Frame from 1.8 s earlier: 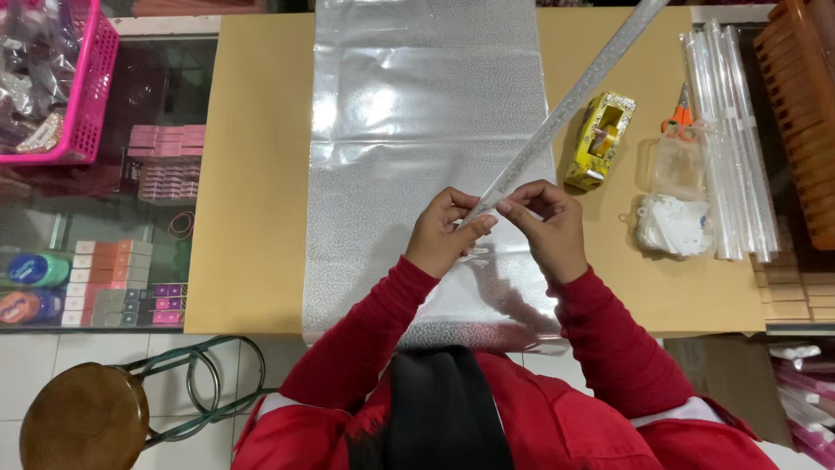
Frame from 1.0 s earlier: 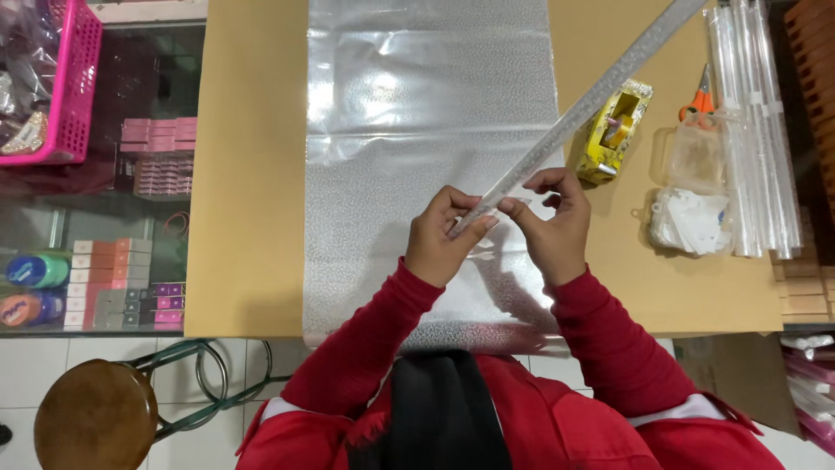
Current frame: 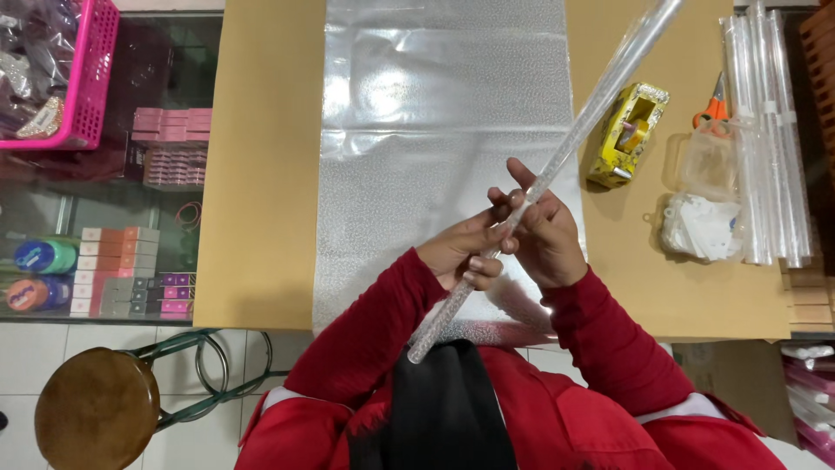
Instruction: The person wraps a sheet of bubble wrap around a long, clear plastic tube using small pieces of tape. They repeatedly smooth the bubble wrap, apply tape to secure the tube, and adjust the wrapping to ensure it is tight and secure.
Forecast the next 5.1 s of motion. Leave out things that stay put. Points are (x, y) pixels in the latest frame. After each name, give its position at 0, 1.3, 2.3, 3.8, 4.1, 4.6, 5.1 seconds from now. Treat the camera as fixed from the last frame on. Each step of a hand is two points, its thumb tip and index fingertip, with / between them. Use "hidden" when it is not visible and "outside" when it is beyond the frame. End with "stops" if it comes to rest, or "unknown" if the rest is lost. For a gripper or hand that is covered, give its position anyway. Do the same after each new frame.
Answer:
rolled clear plastic tube: (526, 205) (508, 179) (504, 187) (498, 196) stops
left hand: (512, 225)/(516, 215) (493, 211)/(489, 182) (487, 209)/(483, 201) (485, 214)/(479, 206) (488, 215)/(482, 208) (490, 220)/(484, 214) (484, 218)/(482, 207)
right hand: (526, 205)/(511, 164) (501, 192)/(506, 196) (494, 199)/(526, 170) (629, 175)/(630, 179) (622, 182)/(622, 182) (598, 191)/(596, 198) (513, 225)/(514, 194)

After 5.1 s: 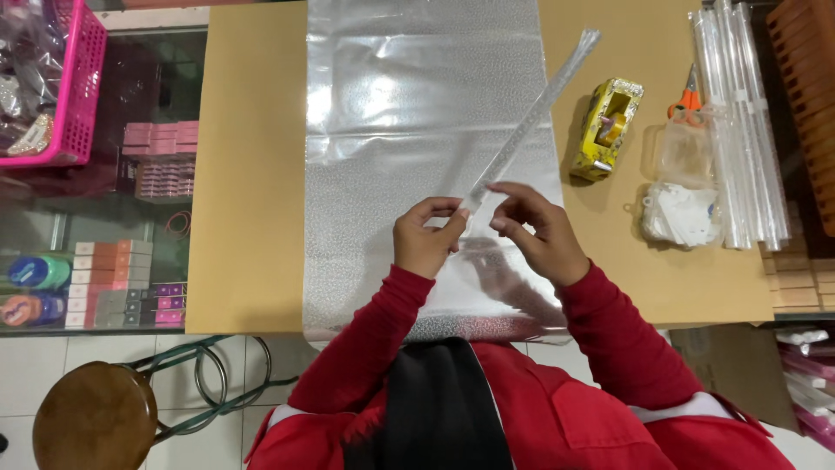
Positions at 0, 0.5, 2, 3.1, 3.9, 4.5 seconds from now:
rolled clear plastic tube: (480, 192) (480, 197) (495, 195) (526, 187) (760, 139) (731, 134)
left hand: (464, 214)/(462, 204) (465, 218)/(463, 205) (493, 225)/(493, 217) (501, 226)/(498, 215) (441, 225)/(432, 200) (442, 224)/(433, 202)
right hand: (492, 220)/(492, 190) (482, 212)/(520, 184) (535, 188)/(491, 177) (501, 204)/(498, 202) (747, 187)/(759, 174) (522, 326)/(519, 285)

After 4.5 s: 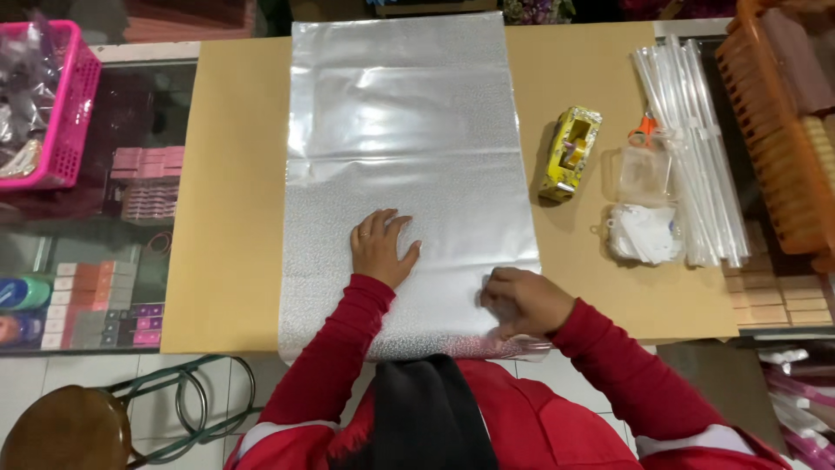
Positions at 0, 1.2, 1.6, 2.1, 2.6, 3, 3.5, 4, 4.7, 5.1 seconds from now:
clear patterned wrapping sheet: (407, 180) (407, 255) (404, 258) (414, 275) (411, 259) (416, 248) (406, 287) (414, 297) (409, 271) (413, 269)
left hand: (416, 243)/(407, 222) (372, 289)/(369, 274) (354, 261)/(360, 228) (388, 267)/(381, 272) (396, 364)/(401, 324) (314, 198)/(256, 165) (401, 253)/(390, 237) (400, 286)/(383, 288) (359, 286)/(356, 244) (372, 254)/(360, 211)
right hand: (492, 342)/(489, 301) (505, 276)/(481, 232) (500, 265)/(494, 263) (493, 256)/(506, 254) (497, 157)/(496, 152) (511, 164)/(498, 161) (491, 239)/(487, 237) (493, 221)/(490, 208) (476, 129)/(476, 123) (420, 274)/(406, 232)

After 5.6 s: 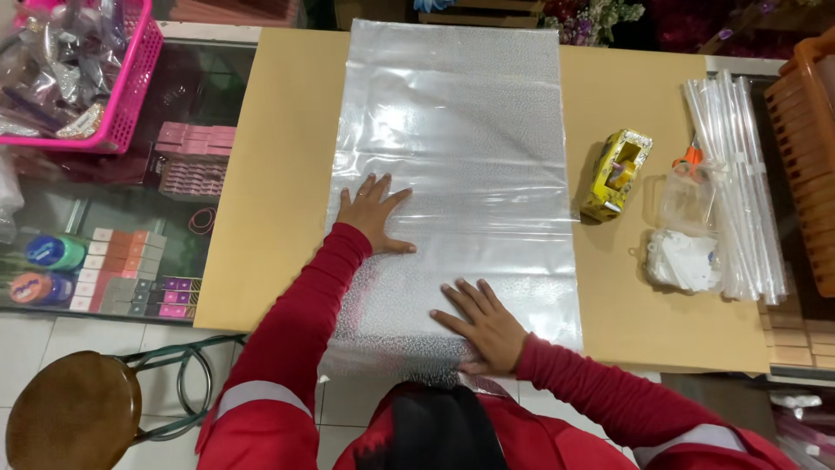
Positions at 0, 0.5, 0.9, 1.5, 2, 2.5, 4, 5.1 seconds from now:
clear patterned wrapping sheet: (450, 274) (449, 264) (449, 242) (447, 206) (451, 208) (448, 243) (451, 206) (450, 183)
left hand: (415, 252)/(409, 193) (409, 235)/(394, 198) (417, 219)/(405, 181) (408, 202)/(391, 168) (401, 196)/(397, 171) (399, 260)/(397, 236) (406, 252)/(400, 227) (389, 261)/(392, 260)
right hand: (458, 373)/(430, 313) (488, 238)/(496, 203) (486, 211)/(498, 183) (478, 175)/(494, 150) (496, 204)/(491, 183) (505, 262)/(497, 247) (462, 265)/(458, 258) (520, 275)/(527, 267)

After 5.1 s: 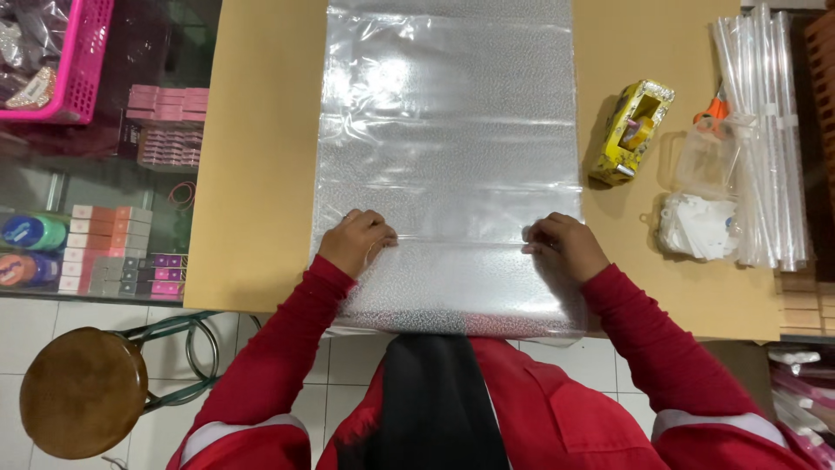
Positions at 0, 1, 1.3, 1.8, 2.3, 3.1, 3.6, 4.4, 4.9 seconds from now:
clear patterned wrapping sheet: (447, 150) (451, 133) (452, 134) (450, 130) (449, 128) (448, 123) (450, 121) (451, 116) (451, 114)
left hand: (384, 237)/(388, 236) (386, 231)/(392, 232) (389, 241)/(391, 234) (390, 227)/(383, 229) (385, 214)/(383, 210) (366, 218)/(371, 216) (376, 207)/(364, 205) (364, 198)/(359, 194) (358, 199)/(360, 193)
right hand: (523, 248)/(530, 239) (528, 235)/(526, 234) (526, 246)/(528, 238) (537, 238)/(533, 232) (532, 230)/(536, 222) (537, 231)/(533, 226) (540, 222)/(540, 217) (547, 207)/(552, 203) (543, 208)/(550, 206)

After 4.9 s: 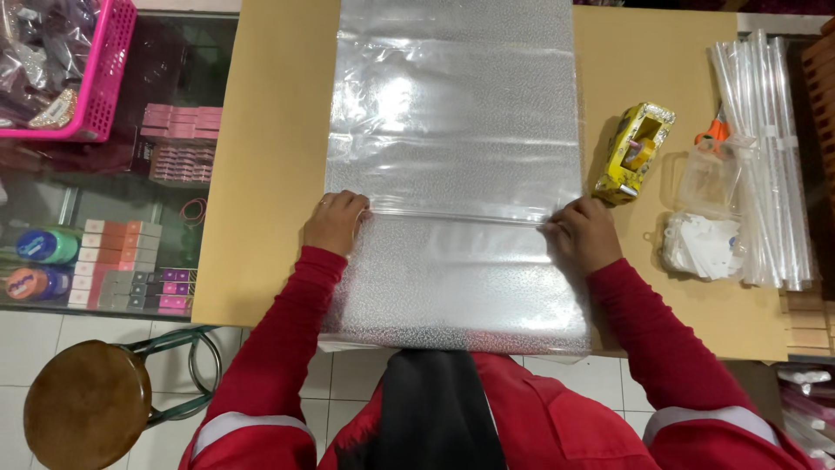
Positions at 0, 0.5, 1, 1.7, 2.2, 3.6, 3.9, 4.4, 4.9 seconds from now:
clear patterned wrapping sheet: (455, 133) (454, 129) (454, 126) (455, 120) (455, 143) (457, 117) (455, 116) (458, 111) (456, 134)
left hand: (364, 215)/(365, 209) (392, 216)/(369, 200) (394, 207)/(380, 194) (394, 192)/(387, 186) (406, 215)/(396, 211) (424, 190)/(407, 184) (428, 182)/(409, 179) (426, 175)/(411, 174) (422, 208)/(409, 201)
right hand: (546, 225)/(553, 223) (549, 215)/(555, 215) (555, 209)/(559, 205) (550, 201)/(554, 196) (554, 231)/(557, 222) (549, 196)/(557, 194) (543, 195)/(551, 187) (526, 187)/(531, 179) (523, 217)/(524, 213)

